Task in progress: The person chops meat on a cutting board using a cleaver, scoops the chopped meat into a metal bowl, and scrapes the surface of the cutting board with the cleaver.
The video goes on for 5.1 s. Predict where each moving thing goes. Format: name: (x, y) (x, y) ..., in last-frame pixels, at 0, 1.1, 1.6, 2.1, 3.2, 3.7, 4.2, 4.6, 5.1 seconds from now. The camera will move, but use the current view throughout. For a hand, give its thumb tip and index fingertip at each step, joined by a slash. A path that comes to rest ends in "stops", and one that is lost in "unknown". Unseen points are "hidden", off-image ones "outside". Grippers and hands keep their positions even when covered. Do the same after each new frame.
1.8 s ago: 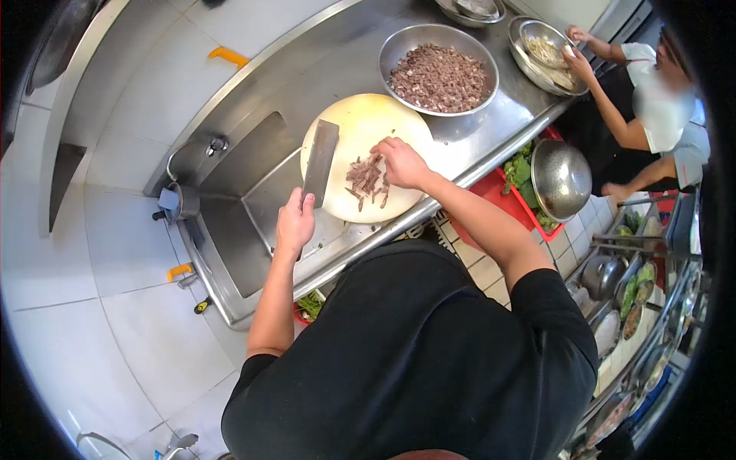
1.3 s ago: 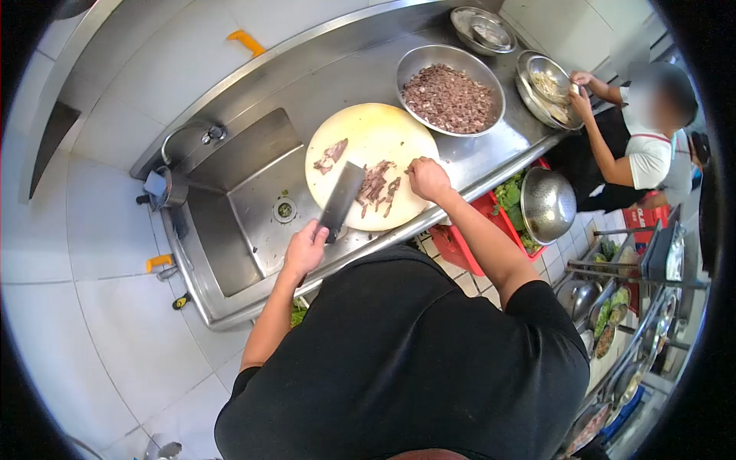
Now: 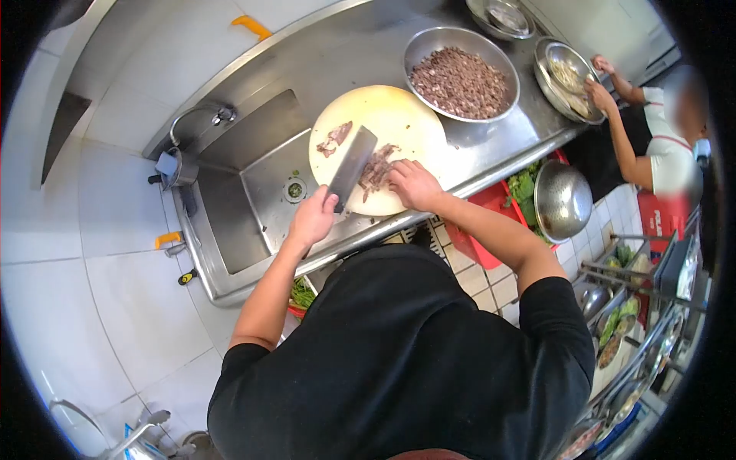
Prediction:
cleaver with wooden handle: (347, 177) (289, 186) (284, 180) (288, 197) (362, 144) (361, 153) stops
larger piece of meat: (340, 133) (340, 133) (339, 132) (362, 130) (399, 196) (398, 194) stops
left hand: (334, 196)/(328, 198) (284, 206)/(282, 210) (280, 202)/(280, 204) (282, 220)/(284, 220) (344, 176)/(349, 159) (259, 415)/(417, 405) outside (290, 454)/outside unknown
right hand: (396, 190)/(388, 180) (353, 184)/(352, 176) (356, 140)/(343, 123) (357, 130)/(361, 129) (405, 208)/(399, 193) (404, 199)/(402, 186) stops

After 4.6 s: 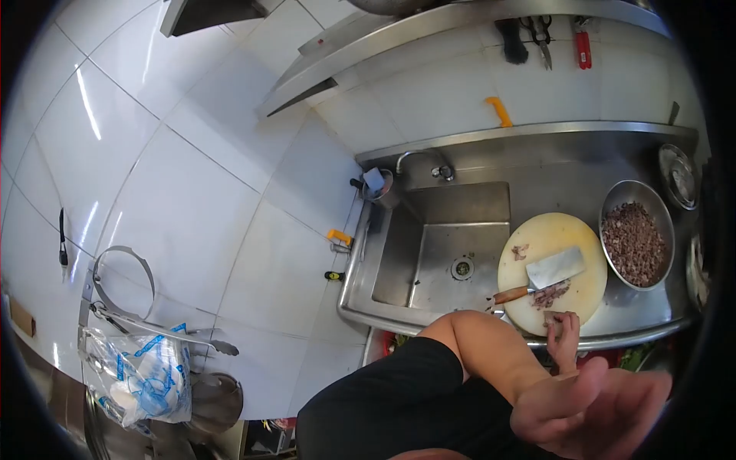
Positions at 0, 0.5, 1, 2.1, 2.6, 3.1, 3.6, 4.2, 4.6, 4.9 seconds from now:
cleaver with wooden handle: (546, 271) (546, 271) (546, 271) (549, 283) (534, 298) (529, 228) (549, 213) (534, 272) (542, 302) (539, 307)
right hand: (553, 328)/(558, 318) (553, 326)/(558, 317) (553, 327)/(556, 317) (550, 315)/(557, 307) (555, 324)/(558, 312) (559, 317)/(562, 310) (501, 334)/(516, 329) (565, 323)/(560, 307) (557, 326)/(555, 313) (549, 322)/(552, 316)

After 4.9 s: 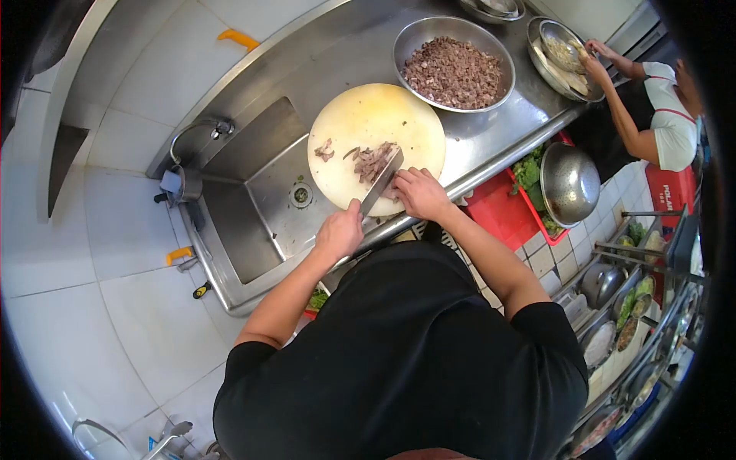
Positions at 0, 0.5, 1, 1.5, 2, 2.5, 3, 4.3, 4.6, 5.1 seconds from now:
cleaver with wooden handle: (377, 189) (383, 187) (383, 189) (377, 206) (389, 190) (386, 189) (383, 208) (376, 186) (374, 194) (379, 192)
small scrap of meat: (324, 149) (324, 149) (324, 149) (324, 149) (324, 149) (324, 149) (319, 151) (392, 182) (392, 186) (394, 188)
left hand: (359, 217)/(355, 212) (369, 216)/(362, 210) (369, 215)/(362, 209) (363, 231)/(356, 225) (375, 218)/(370, 209) (370, 215)/(362, 211) (369, 221)/(363, 217) (361, 216)/(354, 211) (363, 223)/(356, 218) (370, 221)/(363, 219)
right hand: (400, 195)/(398, 188) (397, 195)/(400, 190) (398, 195)/(400, 192) (405, 199)/(400, 195) (401, 200)/(403, 198) (397, 185)/(395, 180) (329, 160)/(320, 154) (395, 194)/(393, 187) stops

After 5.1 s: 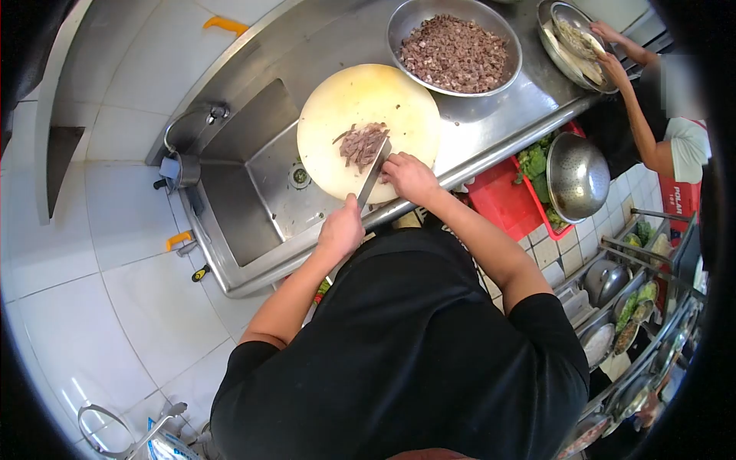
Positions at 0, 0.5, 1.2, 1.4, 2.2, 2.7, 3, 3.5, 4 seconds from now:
cleaver with wooden handle: (370, 179) (374, 176) (379, 175) (360, 169) (323, 146) (296, 142) (295, 137) (301, 136) (305, 136)
pile of meat strips: (361, 145) (361, 145) (361, 145) (361, 145) (356, 157) (345, 154) (342, 157) (356, 154) (354, 156)
left hand: (358, 211)/(351, 208) (358, 207)/(350, 202) (365, 202)/(357, 198) (343, 196)/(337, 194) (307, 180)/(306, 173) (290, 168)/(287, 167) (287, 164)/(286, 164) (293, 163)/(291, 164) (296, 165)/(292, 166)
right hand: (385, 179)/(389, 173) (390, 178)/(390, 176) (397, 181)/(394, 176) (392, 185)/(394, 176) (391, 183)/(382, 138) (345, 167)/(353, 141) (334, 163)/(351, 144) (343, 137)/(344, 139) (351, 143)/(351, 130)

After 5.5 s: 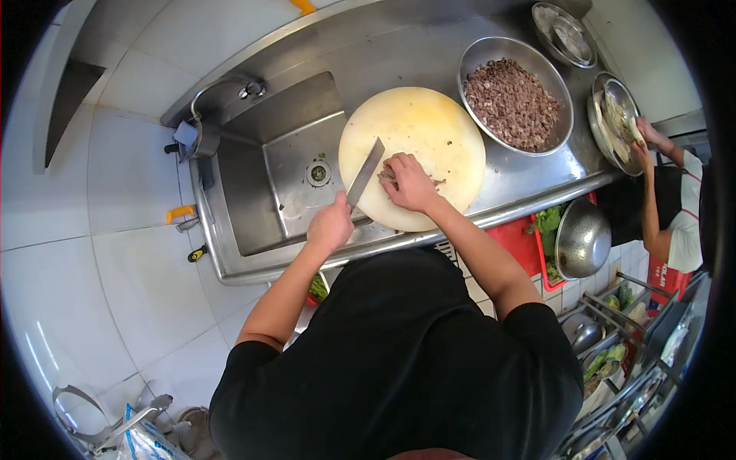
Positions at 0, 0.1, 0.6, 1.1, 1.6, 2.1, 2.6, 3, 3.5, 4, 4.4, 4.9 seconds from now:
cleaver with wooden handle: (362, 179) (363, 178) (359, 182) (355, 179) (361, 177) (363, 179) (363, 179) (372, 185) (379, 185) (386, 179) (390, 178) (387, 190)
pile of meat strips: (394, 176) (394, 178) (394, 183) (415, 186) (396, 186) (401, 189) (401, 188) (398, 190) (398, 191) (400, 193) stops
left hand: (348, 208)/(341, 203) (348, 205)/(341, 200) (345, 210)/(337, 206) (341, 204)/(334, 200) (347, 206)/(340, 201) (350, 207)/(343, 202) (351, 207)/(344, 203) (358, 217)/(350, 213) (363, 216)/(355, 212) (370, 210)/(362, 203) (374, 208)/(366, 202) (370, 216)/(362, 207)
right hand: (386, 183)/(389, 160) (386, 190)/(390, 166) (381, 190)/(390, 171) (379, 176)/(382, 168) (388, 183)/(392, 169) (388, 202)/(395, 182) (399, 198)/(412, 175) (391, 191)/(393, 184) (394, 189)/(393, 184) (397, 190)/(398, 186) (401, 190)/(402, 186) (404, 191)/(405, 183)

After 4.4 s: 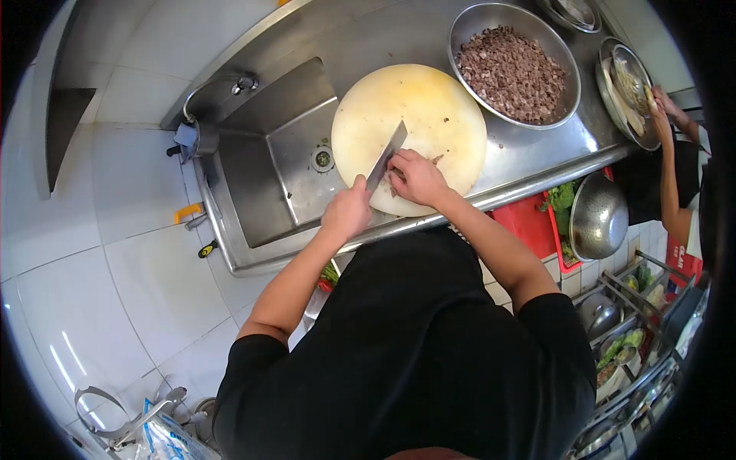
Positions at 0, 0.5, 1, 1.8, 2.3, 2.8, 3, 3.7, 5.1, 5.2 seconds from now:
cleaver with wooden handle: (383, 162) (381, 174) (382, 161) (386, 177) (395, 166) (400, 158) (388, 188) (398, 176) (383, 191) (388, 184)
left hand: (367, 195)/(359, 188) (364, 203)/(355, 194) (365, 192)/(358, 187) (371, 210)/(363, 204) (380, 201)/(372, 194) (387, 189)/(377, 182) (374, 215)/(366, 209) (385, 206)/(376, 196) (367, 227)/(359, 220) (375, 218)/(367, 211)
right hand: (394, 174)/(395, 169) (398, 174)/(398, 166) (400, 171)/(401, 167) (404, 176)/(406, 173) (405, 176)/(407, 173) (413, 178)/(413, 173) (413, 178)/(413, 173) (415, 177)/(417, 172) (406, 181)/(407, 177) (405, 181)/(407, 177)

